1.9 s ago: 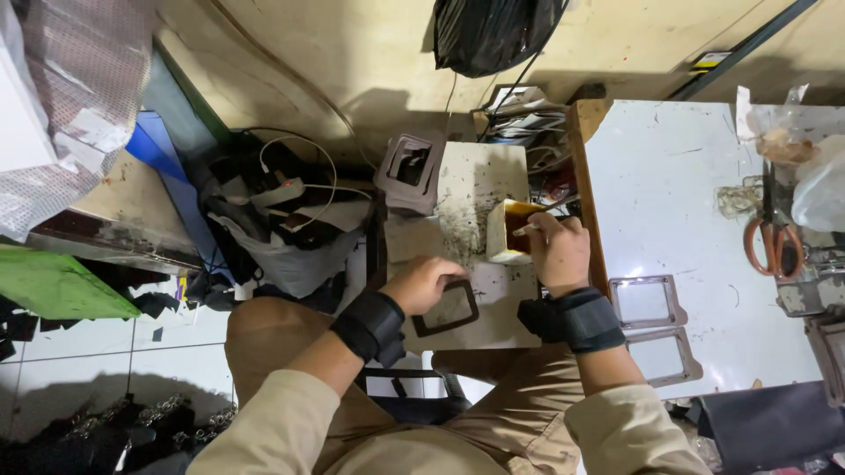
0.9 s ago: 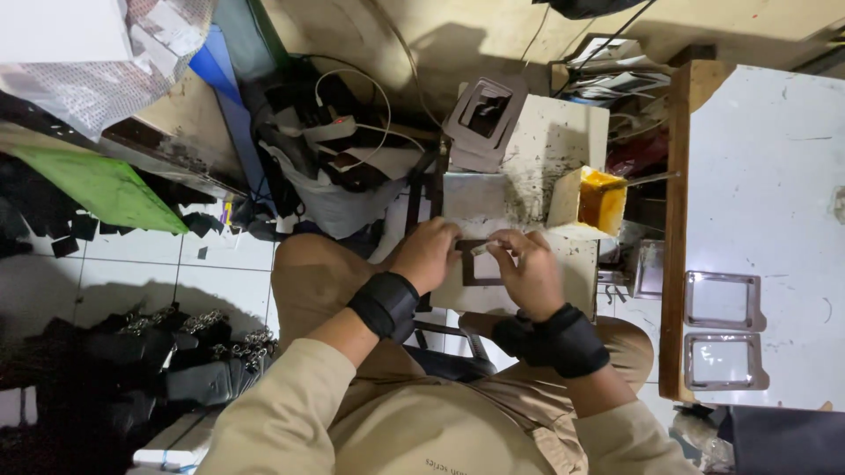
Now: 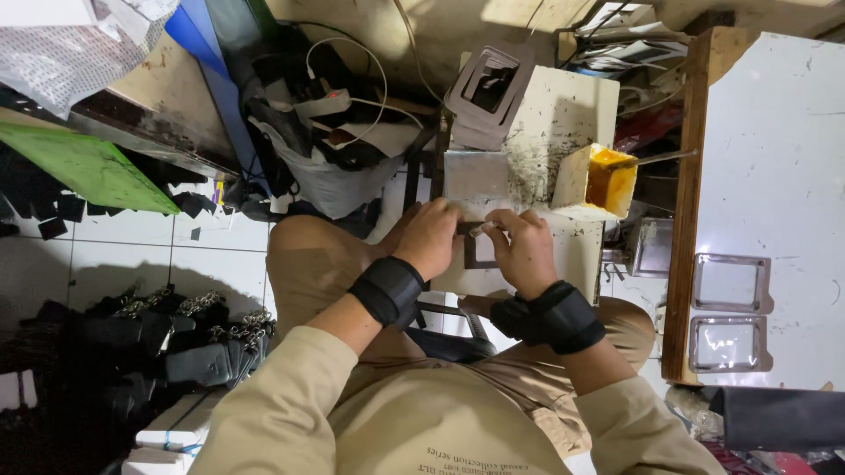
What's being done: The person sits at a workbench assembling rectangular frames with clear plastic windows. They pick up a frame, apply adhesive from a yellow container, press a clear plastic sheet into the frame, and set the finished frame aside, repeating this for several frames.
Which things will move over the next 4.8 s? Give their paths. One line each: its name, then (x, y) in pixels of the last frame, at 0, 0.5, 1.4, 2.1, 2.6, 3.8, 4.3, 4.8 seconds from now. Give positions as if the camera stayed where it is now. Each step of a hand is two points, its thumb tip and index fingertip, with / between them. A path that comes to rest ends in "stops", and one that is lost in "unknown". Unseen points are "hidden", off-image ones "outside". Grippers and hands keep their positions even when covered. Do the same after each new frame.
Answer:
brown rectangular frame: (494, 245) (494, 245) (485, 265) (480, 254) stops
small white glue applicator: (482, 228) (484, 252) (605, 189) (615, 187) (489, 230) (478, 234) (478, 237) (477, 228)
left hand: (467, 233)/(460, 223) (463, 235)/(457, 224) (502, 232)/(516, 234) (449, 227)/(449, 220) (455, 217)/(458, 215) (456, 206)/(460, 216) stops
right hand: (485, 230)/(488, 222) (486, 255)/(485, 248) (612, 188)/(620, 179) (629, 181)/(628, 169) (494, 233)/(495, 223) (481, 237)/(485, 229) (481, 241)/(486, 234) (481, 228)/(486, 224)

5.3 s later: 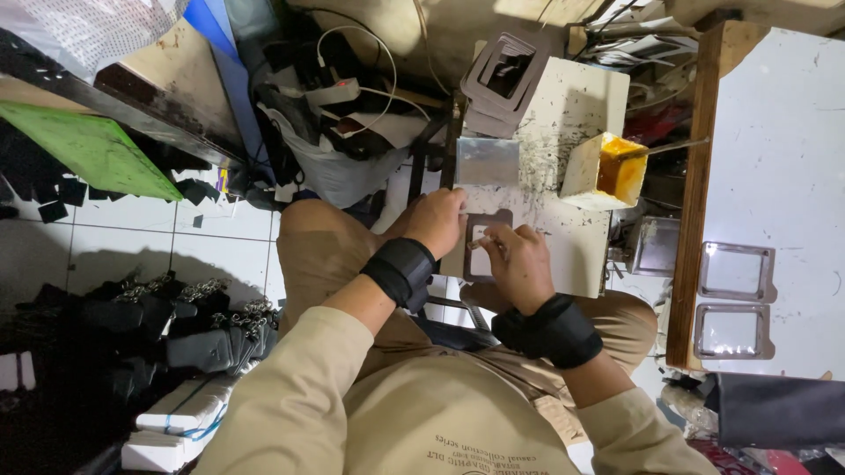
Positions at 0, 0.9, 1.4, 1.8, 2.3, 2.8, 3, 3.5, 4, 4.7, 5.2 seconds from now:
small white glue applicator: (483, 241) (519, 243) (540, 244) (511, 242) (602, 217) (621, 194) (632, 180) (609, 174) (616, 179) (641, 185) (616, 172)
clear plastic sheet: (488, 161) (488, 161) (488, 161) (488, 161) (488, 161) (490, 167) (506, 169) (499, 206) (504, 220) (492, 192) (494, 161)
left hand: (467, 214)/(461, 212) (462, 212)/(458, 210) (460, 210)/(460, 212) (458, 201)/(464, 200) (468, 175)/(461, 143) (473, 162)/(476, 156) (485, 170)/(489, 166) (472, 210)/(463, 211) (475, 213)/(466, 215) (489, 212)/(491, 190) (472, 164)/(482, 163)
right hand: (482, 243)/(488, 238) (470, 281)/(472, 277) (534, 246)/(535, 243) (525, 245)/(525, 241) (602, 217)/(603, 214) (639, 196)/(644, 192) (642, 180)/(648, 174) (610, 179)/(619, 167) (628, 173)/(633, 163) (666, 176)/(659, 176) (622, 172)/(627, 165)

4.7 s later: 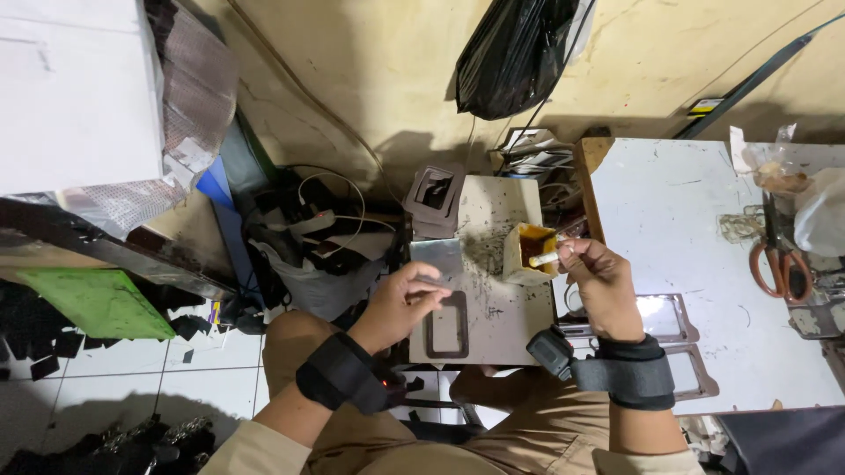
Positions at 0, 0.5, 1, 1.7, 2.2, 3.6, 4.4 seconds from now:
small white glue applicator: (545, 257) (541, 251) (540, 255) (538, 261) (492, 280) (492, 309) (539, 256)
clear plastic sheet: (432, 280) (437, 259) (436, 263) (438, 265) (443, 297) (444, 291) (425, 277)
left hand: (439, 296)/(439, 279) (426, 263)/(435, 261) (431, 269)/(422, 249) (438, 280)/(438, 270) (453, 323)/(468, 304) (444, 303)/(456, 294) (416, 278)/(418, 272)
right hand: (559, 247)/(556, 249) (545, 249)/(548, 244) (543, 255)/(545, 247) (552, 251)/(550, 242) (500, 281)/(495, 267) (504, 318)/(500, 305) (541, 255)/(544, 250)

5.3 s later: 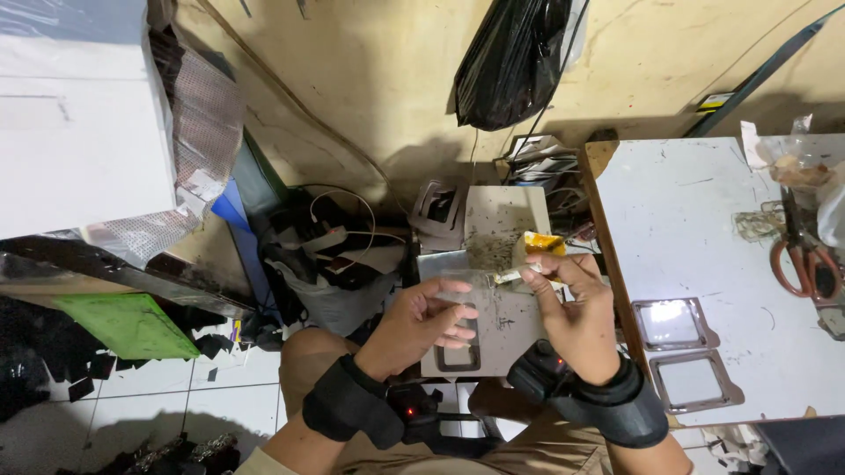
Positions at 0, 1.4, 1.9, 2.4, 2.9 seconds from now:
small white glue applicator: (512, 276) (508, 315) (550, 274) (547, 267) (536, 276)
clear plastic sheet: (456, 290) (462, 284) (441, 280) (441, 280) (441, 291)
left hand: (464, 311)/(471, 286) (466, 290)/(471, 273) (434, 274)/(427, 266) (437, 287)/(429, 280) (451, 313)/(453, 287)
right hand: (523, 274)/(528, 261) (514, 323)/(515, 309) (555, 276)/(559, 271) (551, 269)/(554, 261) (543, 272)/(544, 264)

